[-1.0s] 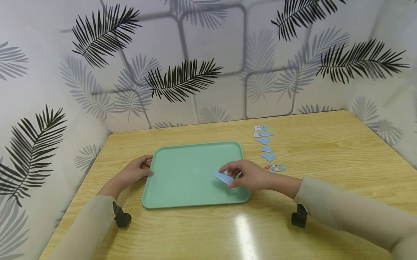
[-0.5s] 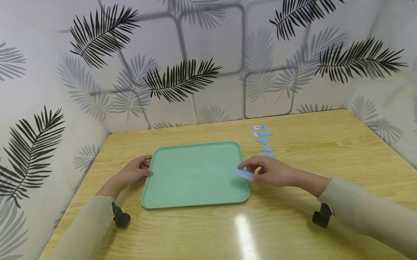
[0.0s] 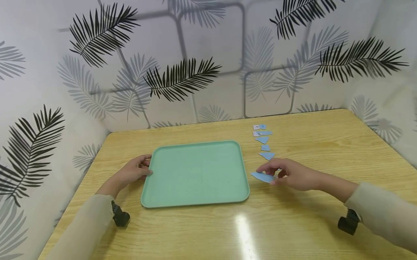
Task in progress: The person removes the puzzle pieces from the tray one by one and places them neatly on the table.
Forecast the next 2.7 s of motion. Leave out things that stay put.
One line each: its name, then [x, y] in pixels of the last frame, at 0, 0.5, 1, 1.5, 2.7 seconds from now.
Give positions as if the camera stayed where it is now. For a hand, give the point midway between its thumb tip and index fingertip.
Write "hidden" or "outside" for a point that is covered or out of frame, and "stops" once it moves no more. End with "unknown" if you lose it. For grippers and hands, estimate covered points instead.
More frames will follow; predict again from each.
light blue curved puzzle piece: [263, 178] [277, 187] [280, 190] stops
right hand: [260, 174] [272, 182] [275, 185] stops

